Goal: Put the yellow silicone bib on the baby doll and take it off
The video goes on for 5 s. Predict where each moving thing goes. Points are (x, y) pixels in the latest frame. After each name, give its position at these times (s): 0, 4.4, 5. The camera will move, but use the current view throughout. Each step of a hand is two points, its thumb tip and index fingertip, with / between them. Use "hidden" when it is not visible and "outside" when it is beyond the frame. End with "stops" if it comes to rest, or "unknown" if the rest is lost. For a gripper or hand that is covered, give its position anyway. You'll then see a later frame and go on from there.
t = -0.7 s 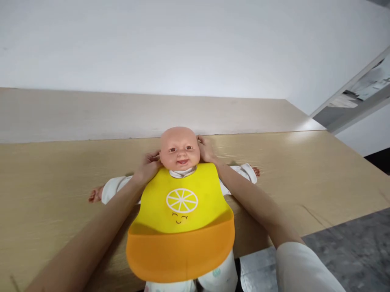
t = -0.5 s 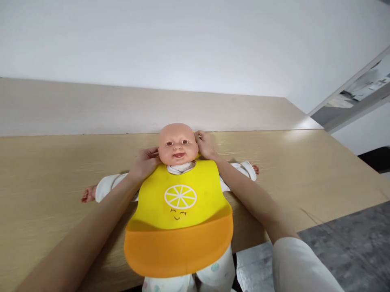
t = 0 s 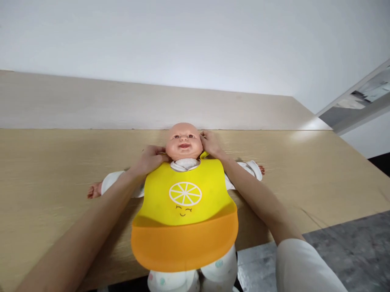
yellow silicone bib with orange pocket: (184, 213) (290, 171) (289, 171)
baby doll in white pajamas: (185, 209) (190, 210) (194, 211)
left hand: (172, 160)/(174, 159) (156, 205)/(154, 196) (182, 197)/(165, 200)
right hand: (197, 135)/(197, 142) (309, 151)/(315, 151) (203, 164)/(201, 165)

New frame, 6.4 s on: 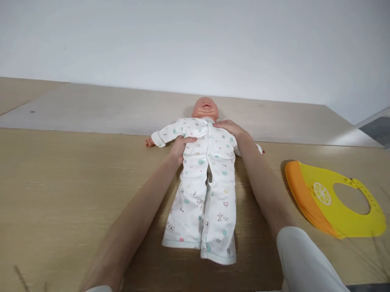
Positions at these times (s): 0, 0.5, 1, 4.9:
yellow silicone bib with orange pocket: (329, 199) (329, 199) (329, 199) (335, 184)
left hand: (200, 140)/(199, 136) (199, 142)/(199, 137) (197, 142)/(198, 140) (172, 141)/(169, 146)
right hand: (211, 127)/(213, 130) (211, 126)/(216, 128) (204, 248)/(213, 238) outside

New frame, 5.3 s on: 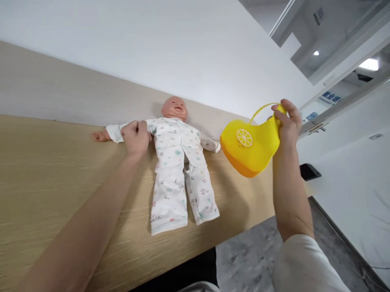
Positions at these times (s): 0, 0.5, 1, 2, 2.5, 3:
yellow silicone bib with orange pocket: (250, 144) (194, 130) (189, 128) (177, 130) (177, 132) (178, 134)
left hand: (145, 125)/(145, 135) (155, 98)/(169, 101) (166, 120)/(168, 78) (164, 113)/(162, 109) (164, 120)/(164, 117) (165, 110)/(169, 114)
right hand: (276, 108)/(282, 103) (220, 67)/(222, 44) (220, 85)/(222, 73) (197, 113)/(196, 104) (191, 119)/(189, 117) (185, 115)/(183, 115)

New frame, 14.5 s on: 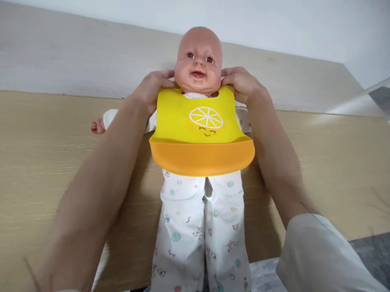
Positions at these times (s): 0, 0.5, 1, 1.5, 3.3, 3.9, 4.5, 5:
left hand: (180, 90)/(186, 78) (182, 97)/(187, 86) (179, 94)/(180, 92) (172, 110)/(173, 105) (125, 111)/(142, 136) (126, 109)/(144, 134) (129, 112)/(143, 137) (140, 115)/(147, 135)
right hand: (218, 86)/(214, 82) (210, 87)/(214, 88) unknown

